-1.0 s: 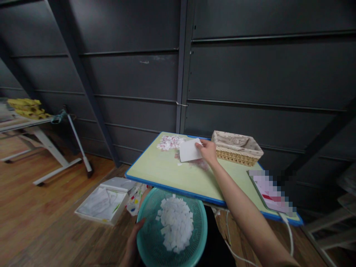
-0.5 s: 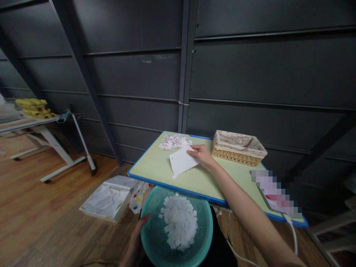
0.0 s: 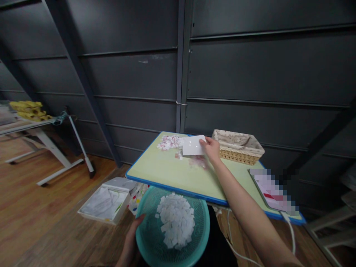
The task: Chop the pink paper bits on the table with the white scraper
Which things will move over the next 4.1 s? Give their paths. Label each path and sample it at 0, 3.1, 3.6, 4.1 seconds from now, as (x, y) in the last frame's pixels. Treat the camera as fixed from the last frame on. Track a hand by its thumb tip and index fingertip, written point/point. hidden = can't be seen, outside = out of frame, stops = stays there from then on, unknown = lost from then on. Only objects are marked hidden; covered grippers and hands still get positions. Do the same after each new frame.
left hand: (146, 216)/(150, 211) (147, 217)/(143, 209) unknown

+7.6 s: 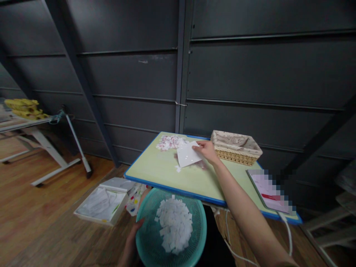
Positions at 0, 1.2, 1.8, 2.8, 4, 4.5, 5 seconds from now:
white scraper: (188, 154) (186, 158) (182, 162) (189, 144) (183, 146) (172, 148) (169, 155)
small white paper scrap: (178, 169) (177, 177) (176, 180) (174, 185) stops
right hand: (193, 148)/(191, 146) (191, 151)/(189, 149) (186, 155)/(186, 155) (195, 142)/(194, 142) (188, 145)/(186, 145) (179, 149)/(177, 152) (177, 153)/(180, 159)

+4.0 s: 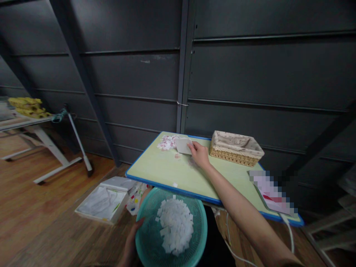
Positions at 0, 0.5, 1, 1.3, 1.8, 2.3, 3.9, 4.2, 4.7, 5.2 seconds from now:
white scraper: (184, 146) (174, 148) (170, 154) (183, 170) (191, 188) (188, 148) (190, 186) (191, 178) (191, 188) (196, 175)
right hand: (189, 144)/(187, 145) (180, 149)/(178, 152) (178, 153)/(181, 159) (192, 168)/(199, 178) (202, 188)/(207, 199) (194, 146)/(194, 151) (202, 192)/(197, 192) (202, 183)/(198, 184) (203, 194)/(198, 193) (206, 180)/(204, 182)

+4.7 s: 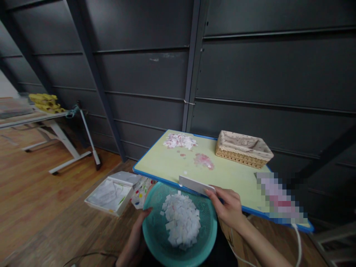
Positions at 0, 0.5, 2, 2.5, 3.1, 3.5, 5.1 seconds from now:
white scraper: (196, 185) (201, 173) (199, 172) (199, 171) (200, 167) (203, 171) (205, 172)
small white paper scrap: (185, 173) (185, 173) (185, 173) (183, 173) (188, 171) (190, 174) (192, 177)
right hand: (208, 193)/(204, 191) (211, 179)/(209, 181) (209, 175)/(208, 181) (208, 173)/(211, 182) (209, 170)/(210, 178) (213, 171)/(215, 179) (216, 179)/(215, 183)

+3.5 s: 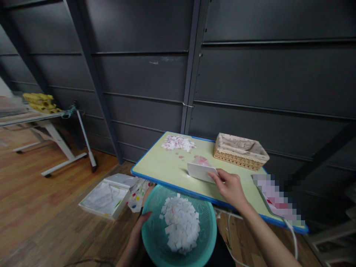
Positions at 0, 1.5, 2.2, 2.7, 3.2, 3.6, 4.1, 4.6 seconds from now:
white scraper: (201, 173) (203, 174) (203, 173) (200, 172) (200, 175) (209, 174) (199, 186) (200, 188)
small white paper scrap: (189, 176) (190, 178) (190, 184) (190, 184) (190, 184) (190, 184) hidden hidden
right hand: (211, 173)/(213, 181) (214, 180)/(213, 185) (213, 179)/(210, 181) (210, 177)/(207, 180) (210, 177)/(212, 186) (219, 176)/(216, 179) (209, 195)/(205, 194) (211, 197)/(207, 195)

